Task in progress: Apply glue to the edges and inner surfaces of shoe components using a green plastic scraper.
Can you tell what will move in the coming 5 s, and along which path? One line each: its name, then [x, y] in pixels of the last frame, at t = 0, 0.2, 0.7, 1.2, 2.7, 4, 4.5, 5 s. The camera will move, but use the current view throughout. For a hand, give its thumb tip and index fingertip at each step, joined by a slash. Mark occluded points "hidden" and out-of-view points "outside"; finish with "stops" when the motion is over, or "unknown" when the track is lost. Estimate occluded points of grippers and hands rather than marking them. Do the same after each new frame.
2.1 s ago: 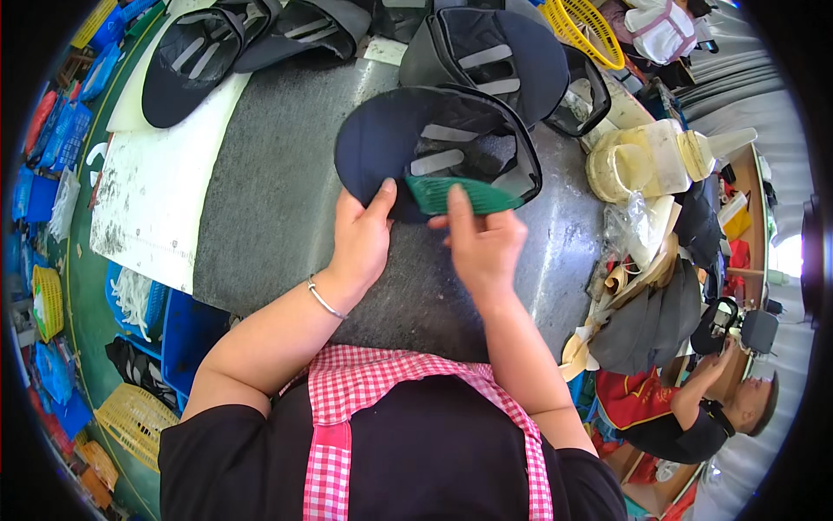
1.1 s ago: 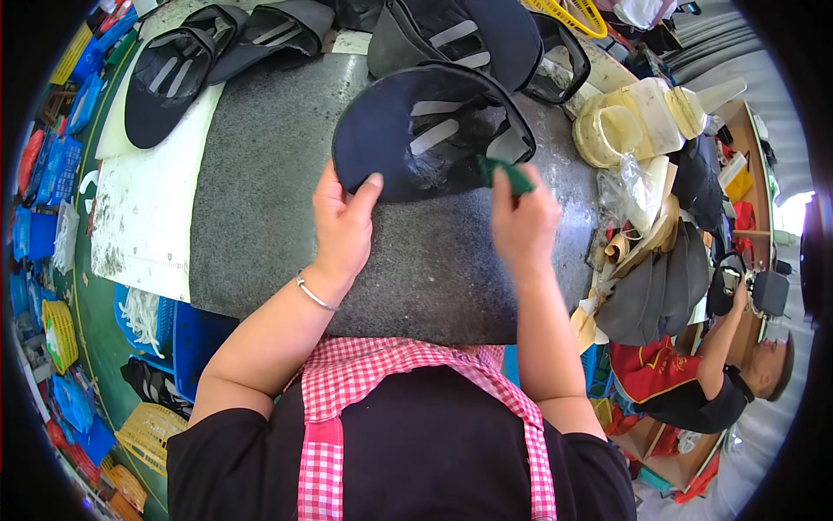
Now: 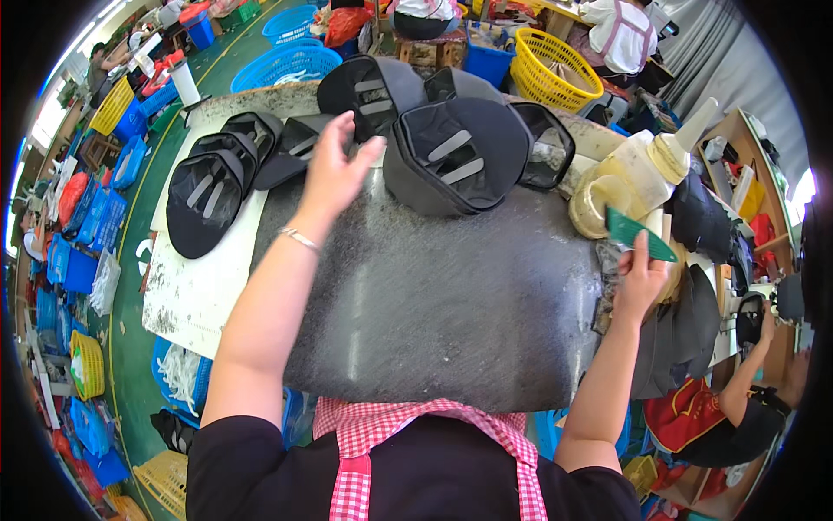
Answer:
green plastic scraper: [638, 236] [546, 252] [452, 230] [486, 259] [627, 198] [534, 202] [523, 212] [515, 240]
black shoe upper: [465, 154] [469, 160] [484, 164] [345, 182] [359, 187] stops
black shoe upper: [404, 180] [416, 189] [419, 185] [478, 205] [510, 246] [489, 216] [492, 217] [505, 229]
left hand: [381, 144]/[350, 117] [419, 152]/[396, 146] [431, 180]/[410, 144] [305, 148]/[278, 124] [489, 262]/[487, 218] [512, 173]/[487, 169] [510, 169]/[490, 166] [496, 187]/[489, 174]
right hand: [647, 234]/[642, 236] [553, 238]/[547, 229] [449, 213]/[453, 215] [486, 240]/[483, 240] [634, 193]/[629, 195] [536, 197]/[540, 202] [522, 207]/[522, 208] [514, 241]/[517, 239]

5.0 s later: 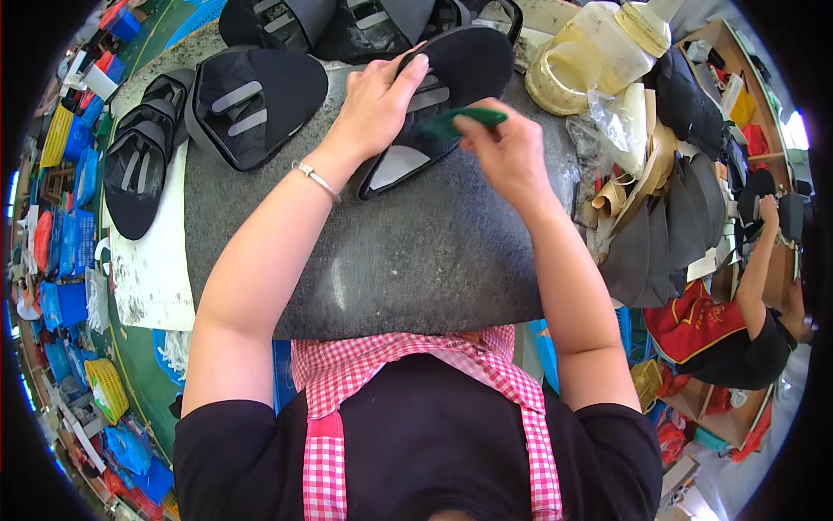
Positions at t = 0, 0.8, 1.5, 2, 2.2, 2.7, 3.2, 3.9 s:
green plastic scraper: [461, 122] [579, 71] [489, 79] [443, 109] [443, 91] [407, 169] [418, 147] [587, 83]
black shoe upper: [436, 107] [437, 48] [443, 68] [415, 82] [423, 85] [370, 118] [360, 114] [351, 118]
left hand: [423, 63]/[419, 56] [367, 55]/[388, 32] [378, 77]/[398, 61] [377, 119]/[368, 61] [384, 119]/[377, 69] [340, 151]/[340, 124] [338, 153]/[317, 124] [325, 163]/[308, 136]
right hand: [460, 124]/[463, 122] [581, 68]/[583, 75] [488, 77]/[496, 80] [437, 116]/[447, 116] [439, 94]/[457, 93] [409, 164]/[417, 160] [418, 150]/[426, 151] [590, 75]/[589, 81]

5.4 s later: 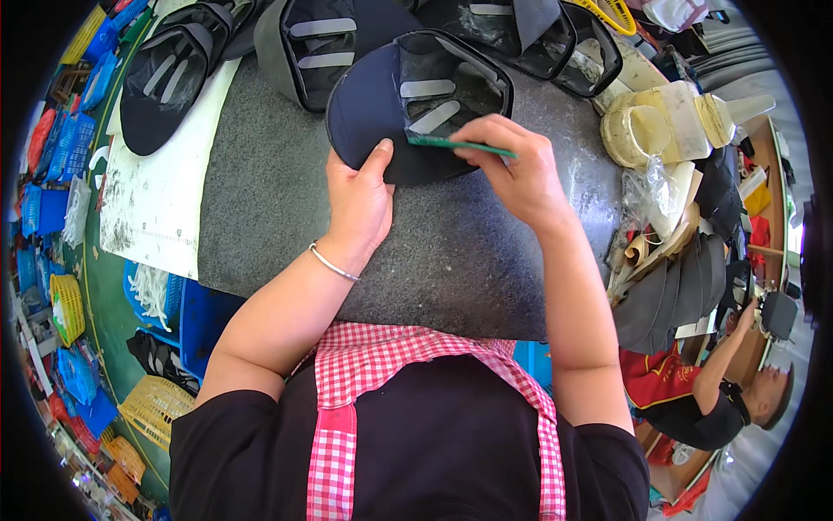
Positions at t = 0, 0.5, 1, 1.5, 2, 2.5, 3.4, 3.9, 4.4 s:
green plastic scraper: [461, 146] [486, 171] [618, 170] [660, 152] [658, 142] [647, 149] [587, 128] [540, 137] [561, 98]
black shoe upper: [323, 48] [323, 48] [323, 48] [323, 48] [401, 28] [454, 122] [494, 91] stops
black shoe upper: [416, 107] [422, 103] [150, 94] [173, 103] stops
left hand: [391, 139]/[379, 111] [387, 138]/[377, 114] [162, 130]/[150, 105] [253, 8]/outside [331, 5]/outside [415, 151]/[441, 99] [525, 56]/[498, 61] [522, 55]/[493, 59] [524, 52]/[491, 49]
right hand: [472, 150]/[467, 135] [490, 172]/[490, 168] [639, 184]/[628, 173] [664, 149]/[661, 160] [666, 140]/[659, 142] [658, 145]/[653, 144] [598, 119]/[587, 124] [547, 132]/[546, 137] [561, 93]/[560, 98]

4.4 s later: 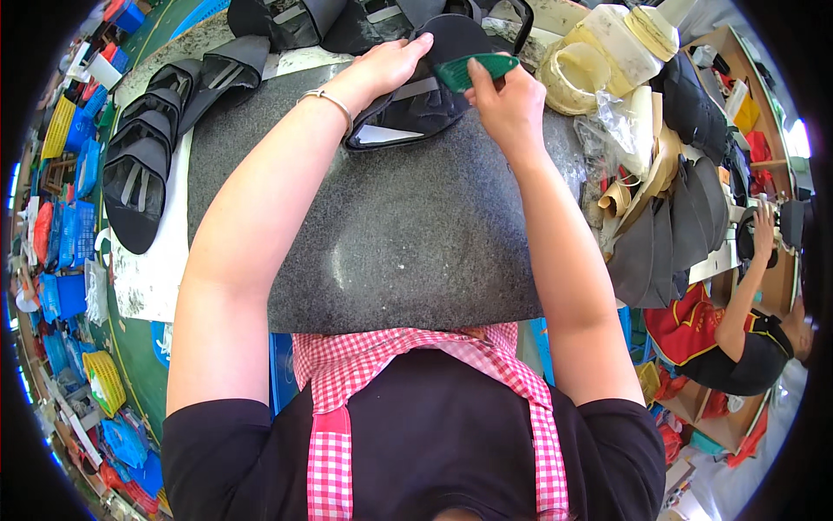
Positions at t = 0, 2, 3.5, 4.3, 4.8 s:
green plastic scraper: [475, 70] [609, 82] [440, 145] [614, 87] [583, 70]
black shoe upper: [419, 86] [435, 90] [433, 104] [335, 99] [384, 108]
left hand: [431, 41]/[409, 49] [392, 95]/[394, 82] [389, 123]/[388, 94] [326, 139]/[310, 93] [364, 127]/[361, 116]
right hand: [471, 66]/[476, 71] [619, 74]/[612, 79] [448, 151]/[455, 145] [617, 84]/[613, 89] [589, 67]/[594, 74]

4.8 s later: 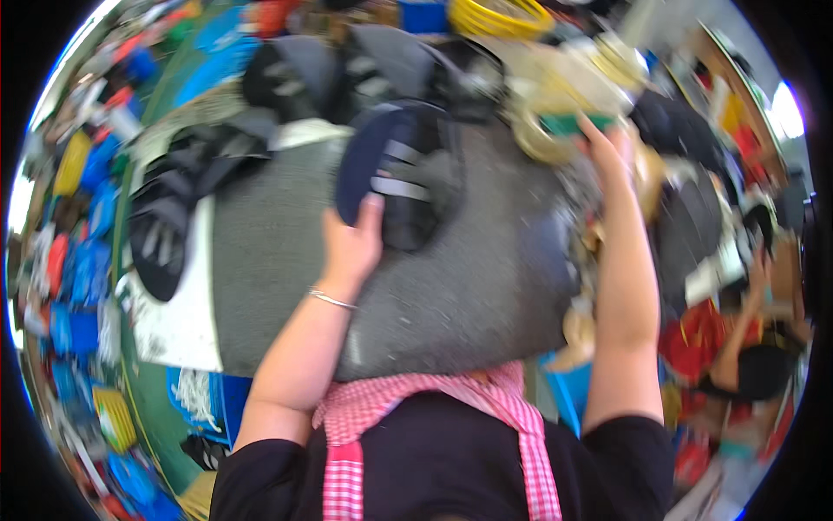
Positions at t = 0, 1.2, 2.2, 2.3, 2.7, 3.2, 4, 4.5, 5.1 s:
green plastic scraper: [575, 124] [475, 196] [441, 216] [433, 234] [440, 244] [438, 224] [590, 131] stops
black shoe upper: [397, 176] [404, 183] [392, 197] [391, 199] [393, 200] [399, 194] [173, 229] stops
stack of black shoe uppers: [686, 241] [686, 241] [686, 241] [686, 241] [686, 241] [686, 241] [686, 241] [686, 241] [667, 287]
left hand: [380, 194]/[377, 184] [386, 225]/[381, 216] [391, 251]/[385, 225] [393, 248]/[386, 219] [392, 251]/[387, 224] [392, 252]/[387, 225] [202, 139]/[231, 136] [401, 247]/[427, 228] [615, 325]/[607, 258]
right hand: [580, 121]/[586, 126] [473, 193]/[479, 196] [443, 213]/[442, 217] [437, 231]/[440, 233] [448, 245]/[453, 241] [451, 227]/[448, 221] [586, 128]/[613, 123] [728, 219]/[748, 237] [670, 306]/[698, 297]

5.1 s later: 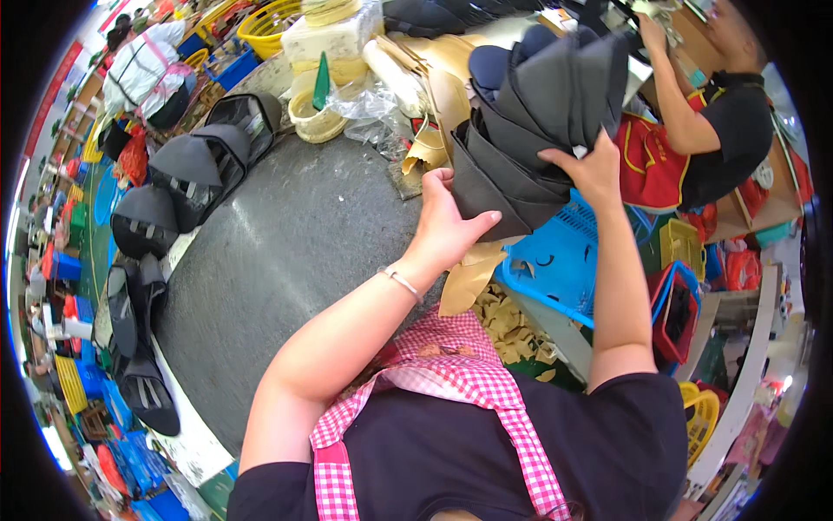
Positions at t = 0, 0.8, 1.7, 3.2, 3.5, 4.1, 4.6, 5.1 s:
green plastic scraper: [320, 82] [320, 82] [320, 82] [320, 82] [320, 82] [325, 88] [333, 138] [255, 167]
stack of black shoe uppers: [534, 137] [220, 195] [145, 260] [166, 256] stops
black shoe upper: hidden hidden [164, 186] [275, 258] [273, 259] [251, 217] [261, 208] [270, 207]
left hand: [495, 217]/[441, 164] [200, 324]/[119, 287] [156, 252]/[136, 232] [269, 282]/[252, 242] [263, 271]/[248, 241] [218, 206]/[240, 210] [225, 184]/[243, 190] [234, 171]/[250, 181]
right hand: [545, 152]/[574, 118] [261, 278]/[252, 249] [205, 223]/[192, 216] [382, 126]/[386, 103] [369, 122]/[363, 94] [330, 76]/[342, 82] [343, 116]/[348, 122] [262, 161]/[268, 154]

